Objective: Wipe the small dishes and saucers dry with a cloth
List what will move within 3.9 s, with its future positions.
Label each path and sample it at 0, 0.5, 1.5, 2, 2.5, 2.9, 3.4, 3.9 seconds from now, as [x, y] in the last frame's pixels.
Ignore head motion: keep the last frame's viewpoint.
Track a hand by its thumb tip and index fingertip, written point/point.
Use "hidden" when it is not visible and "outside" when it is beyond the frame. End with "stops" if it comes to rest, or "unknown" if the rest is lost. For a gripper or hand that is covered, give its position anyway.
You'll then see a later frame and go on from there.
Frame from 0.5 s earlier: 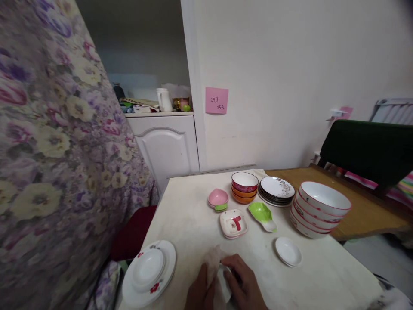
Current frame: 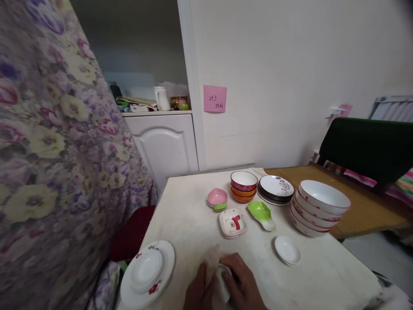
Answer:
small white saucer: [224, 278] [223, 275] [223, 270] [224, 271] [226, 272] [222, 270] [226, 271] [225, 274]
right hand: [226, 275]/[219, 267] [224, 275]/[219, 266] [224, 276]/[223, 260] [226, 275]/[224, 259] [228, 270]/[225, 264] [226, 273]/[223, 263] [228, 269]/[225, 264] [228, 269]/[225, 269]

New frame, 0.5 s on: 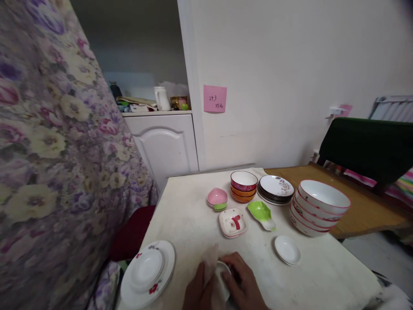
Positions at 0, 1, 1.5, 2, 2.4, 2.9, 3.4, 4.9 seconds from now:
small white saucer: [223, 275] [223, 270] [224, 270] [226, 272] [222, 269] [226, 270] [226, 274] [230, 270]
right hand: [224, 275]/[219, 266] [224, 276]/[223, 259] [226, 274]/[224, 259] [228, 270]/[225, 263] [226, 273]/[223, 263] [228, 269]/[225, 264] [228, 269]/[225, 268] [228, 267]/[226, 271]

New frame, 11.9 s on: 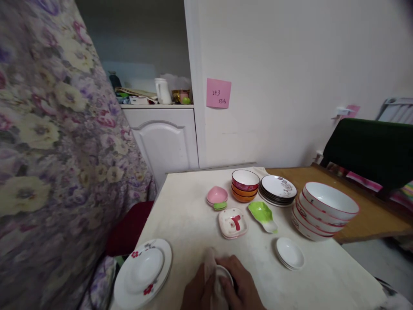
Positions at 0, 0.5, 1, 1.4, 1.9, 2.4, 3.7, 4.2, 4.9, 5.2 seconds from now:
pale wiping cloth: [212, 274] [215, 278] [212, 280] [216, 284] [213, 285] [213, 292] stops
left hand: [216, 277]/[217, 267] [216, 277]/[218, 268] [212, 278]/[213, 264] [216, 282]/[218, 269] [210, 277]/[211, 263] [207, 275]/[207, 263] [209, 279]/[208, 260] [205, 276]/[202, 262] [214, 280]/[213, 258] [208, 273]/[207, 258]
right hand: [223, 280]/[217, 265] [225, 279]/[218, 270] [223, 280]/[219, 269] [224, 280]/[217, 275] [225, 277]/[219, 270] [225, 275]/[221, 270] [226, 277]/[220, 272] [225, 275]/[222, 269] [226, 275]/[220, 276] [226, 274]/[224, 273]

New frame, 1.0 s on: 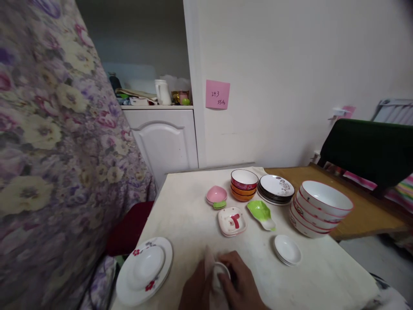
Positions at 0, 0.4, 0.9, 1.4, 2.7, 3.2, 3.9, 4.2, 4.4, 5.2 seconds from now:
pale wiping cloth: [212, 276] [215, 279] [213, 281] [213, 287] [213, 287] [214, 290] [215, 284] stops
left hand: [212, 274]/[212, 261] [215, 277]/[218, 265] [210, 272]/[210, 260] [207, 271]/[206, 260] [208, 275]/[207, 257] [204, 272]/[202, 259] [214, 276]/[213, 255] [208, 269]/[207, 255] [214, 276]/[216, 260] [215, 279]/[215, 259]
right hand: [222, 275]/[218, 264] [223, 275]/[216, 270] [224, 272]/[218, 266] [224, 270]/[220, 266] [225, 272]/[219, 267] [224, 270]/[222, 265] [225, 270]/[219, 272] [225, 269]/[223, 269] [224, 272]/[220, 275] [225, 271]/[219, 273]

